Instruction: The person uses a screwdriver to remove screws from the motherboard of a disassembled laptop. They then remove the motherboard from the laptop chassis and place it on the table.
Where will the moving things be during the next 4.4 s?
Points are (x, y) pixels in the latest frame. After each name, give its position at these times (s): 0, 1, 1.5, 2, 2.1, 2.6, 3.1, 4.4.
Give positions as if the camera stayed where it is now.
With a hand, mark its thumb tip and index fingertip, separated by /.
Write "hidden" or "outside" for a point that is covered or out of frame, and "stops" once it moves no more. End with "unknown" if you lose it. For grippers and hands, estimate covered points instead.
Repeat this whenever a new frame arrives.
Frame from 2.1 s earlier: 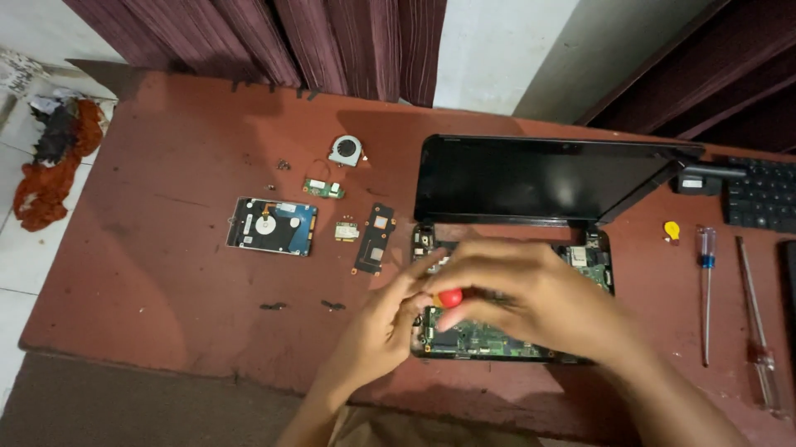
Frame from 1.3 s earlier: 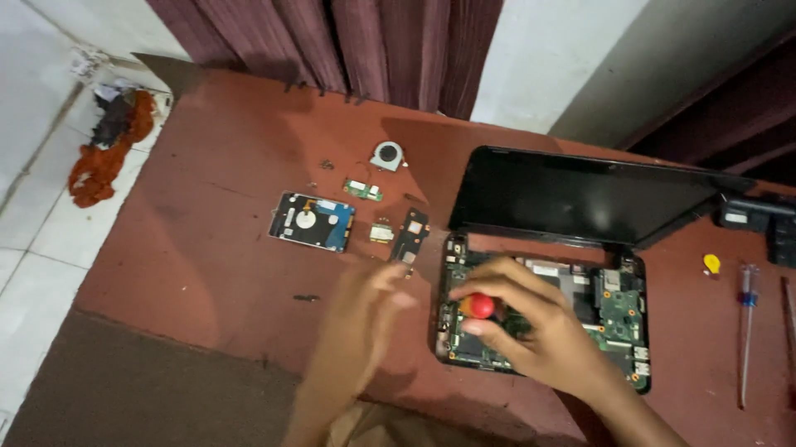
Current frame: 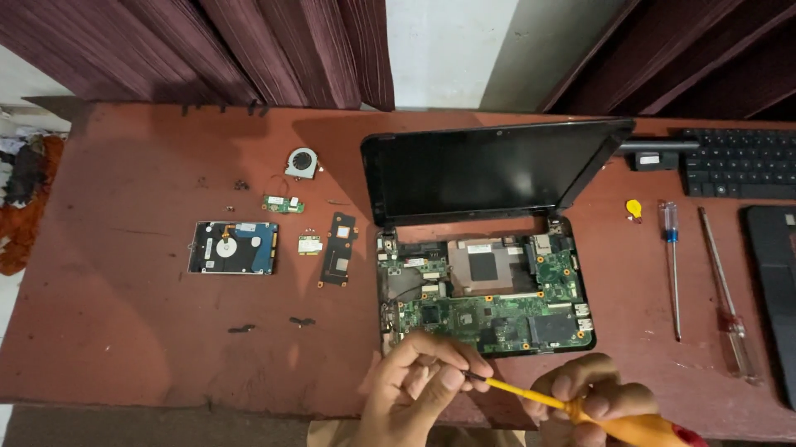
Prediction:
yellow screwdriver with red cap: (597, 418) (636, 398) (628, 316) (609, 364) (604, 368) (584, 371) (574, 377) (571, 372)
left hand: (454, 367)/(464, 367) (482, 392)/(479, 350) (508, 403)/(509, 353) (496, 387)/(504, 353) (496, 388)/(503, 352) (496, 390)/(503, 350) (498, 394)/(505, 352) (499, 375)/(515, 351)
right hand: (596, 422)/(594, 402) (646, 407)/(634, 383) (635, 316)/(609, 314) (595, 370)/(589, 346) (587, 366)/(586, 352) (560, 372)/(569, 353) (534, 361)/(541, 352) (628, 407)/(633, 392)

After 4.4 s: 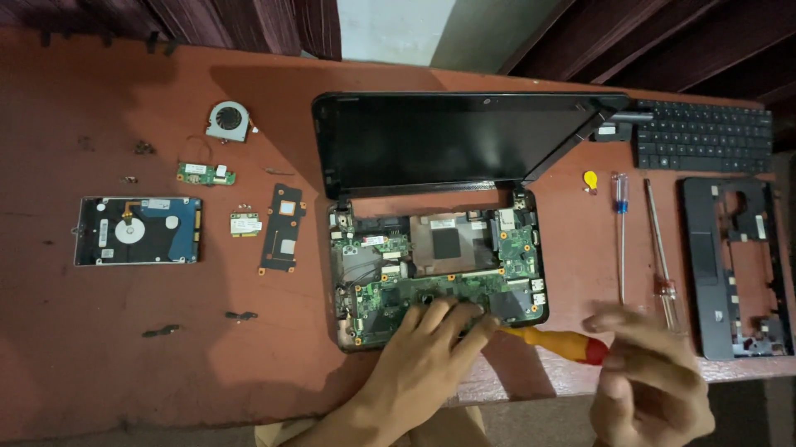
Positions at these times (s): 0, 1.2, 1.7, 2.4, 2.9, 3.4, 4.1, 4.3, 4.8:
yellow screwdriver with red cap: (553, 341) (547, 340) (547, 333) (559, 328) (554, 330) (549, 328) (539, 343) (543, 336) (645, 292)
left hand: (471, 345)/(489, 321) (473, 341)/(493, 306) (483, 355)/(490, 318) (473, 357)/(485, 323) (455, 362)/(452, 345) (461, 358)/(454, 346) (457, 368)/(471, 325) (463, 367)/(471, 324) (465, 357)/(482, 322)
right hand: (613, 374)/(615, 358) (593, 372)/(587, 343) (560, 361)/(584, 317) (595, 352)/(594, 311) (557, 339)/(565, 310) (543, 343)/(586, 313) (499, 359)/(530, 322) (500, 340)/(544, 329) (629, 291)/(641, 289)

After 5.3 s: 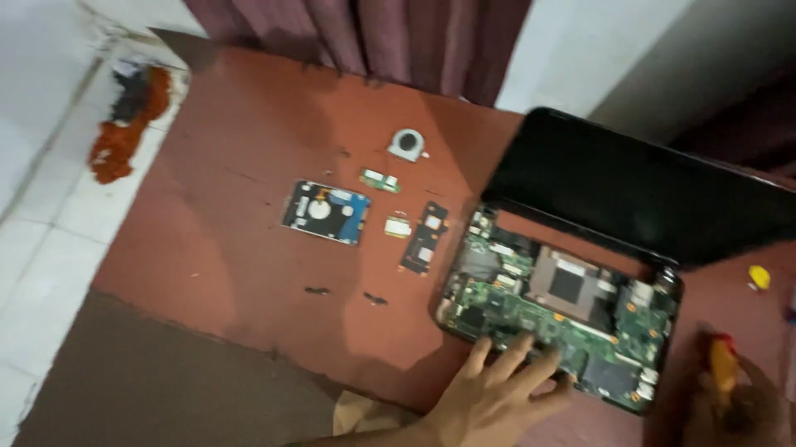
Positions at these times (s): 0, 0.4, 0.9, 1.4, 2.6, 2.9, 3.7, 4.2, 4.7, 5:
yellow screwdriver with red cap: (723, 370) (745, 378) (747, 368) stops
black and copper heatsink plate: (424, 238) (424, 238) (424, 238) (424, 238) (424, 238) (424, 238) (440, 240) (440, 244) (447, 248) (439, 242)
open black laptop with exposed motherboard: (572, 252) (598, 256) (590, 249) stops
left hand: (566, 433)/(564, 382) (552, 404)/(575, 358) (551, 383)/(574, 353) (525, 373)/(541, 335) (429, 282)/(411, 255) (430, 282)/(411, 263) (439, 274)/(407, 248) (430, 284)/(406, 259) (433, 276)/(425, 249) (411, 266)/(418, 249)
right hand: (734, 356)/(700, 336) (723, 382)/(760, 382) (642, 375)/(645, 366) (553, 383)/(575, 347) (583, 373)/(587, 357) (591, 370)/(592, 354) (645, 361)/(645, 353) stops

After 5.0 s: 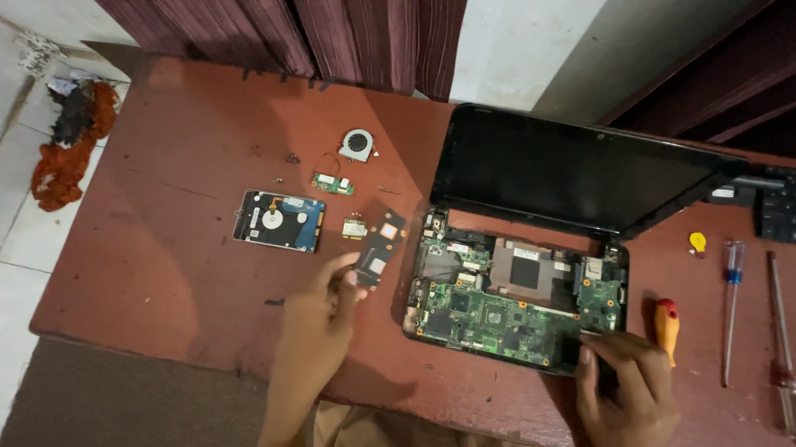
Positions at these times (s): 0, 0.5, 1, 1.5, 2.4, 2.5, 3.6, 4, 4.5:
black and copper heatsink plate: (379, 248) (511, 336) (537, 364) (488, 312) (564, 292) (563, 287) (551, 282) stops
small white-labelled wireless card: (354, 228) (354, 228) (354, 228) (354, 228) (354, 228) (354, 228) (367, 240) (449, 315) (450, 317)
left hand: (354, 277)/(363, 257) (470, 364)/(483, 339) (485, 371)/(482, 342) (421, 330)/(425, 299) (378, 269)/(383, 239) (356, 251)/(353, 215) (353, 244)/(350, 255) (434, 319)/(447, 308) (437, 316)/(447, 318)
right hand: (587, 344)/(585, 335) (536, 382)/(519, 327) (525, 388)/(510, 351) (501, 336)/(497, 306) (557, 317)/(569, 290) (564, 313)/(576, 289) (556, 317)/(564, 296) stops

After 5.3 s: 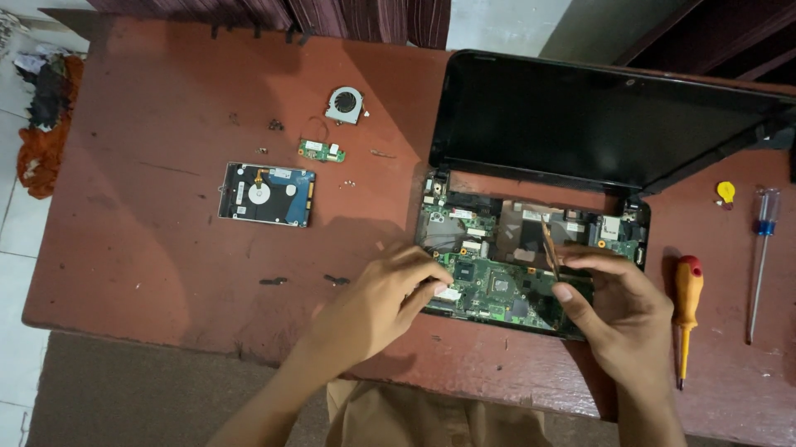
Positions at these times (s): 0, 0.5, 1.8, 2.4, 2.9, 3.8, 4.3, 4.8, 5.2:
black and copper heatsink plate: (550, 251) (547, 251) (548, 250) (547, 250) (542, 254) (502, 276) (482, 279) stops
left hand: (439, 287)/(442, 290) (443, 282)/(442, 290) (423, 286)/(437, 292) (417, 287)/(436, 296) (452, 334)/(450, 285) (430, 330)/(443, 300) (432, 335)/(447, 303) (439, 339)/(450, 307) (440, 340)/(453, 314)
right hand: (558, 291)/(568, 266) (558, 292)/(568, 265) (557, 292)/(568, 264) (557, 290)/(568, 264) (553, 292)/(564, 263) (509, 304)/(508, 284) (493, 310)/(487, 288) stops

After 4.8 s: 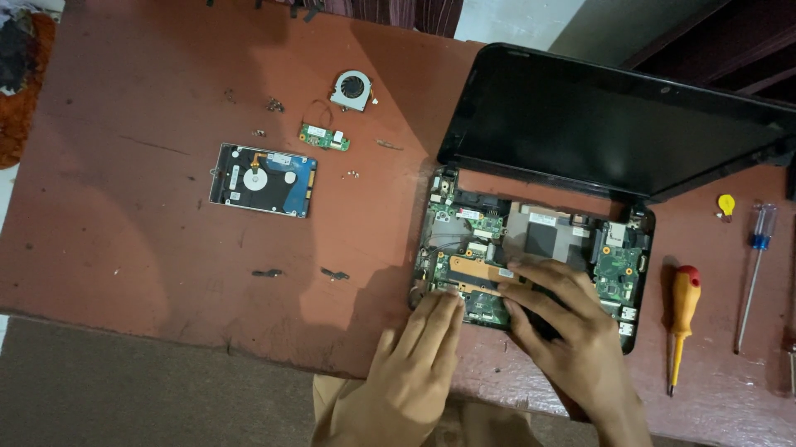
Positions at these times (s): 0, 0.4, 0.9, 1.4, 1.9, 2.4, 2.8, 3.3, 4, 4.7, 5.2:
yellow screwdriver with red cap: (683, 320) (683, 320) (683, 320) (719, 301) (624, 310) (635, 307) (676, 307) (721, 402) (721, 418) (711, 415) (714, 422)
tiny screw: hidden hidden hidden hidden hidden hidden hidden (545, 340) (541, 352) (540, 355) (553, 367)
left hand: (447, 336)/(459, 303) (448, 337)/(462, 311) (448, 339)/(466, 309) (445, 337)/(459, 315) (334, 198)/(352, 165) (328, 189)/(355, 173) (365, 179)/(372, 175) (523, 329)/(528, 328) (525, 343)/(531, 340) (525, 346)/(531, 344) (541, 365)/(551, 356)
right hand: (505, 305)/(501, 286) (507, 306)/(500, 285) (688, 307)/(741, 305) (734, 305)/(733, 283) (631, 302)/(615, 283) (622, 302)/(606, 285) (652, 312)/(640, 292) (688, 401)/(698, 375) (695, 421)/(711, 393) (691, 421)/(705, 393) (680, 433)/(710, 394)

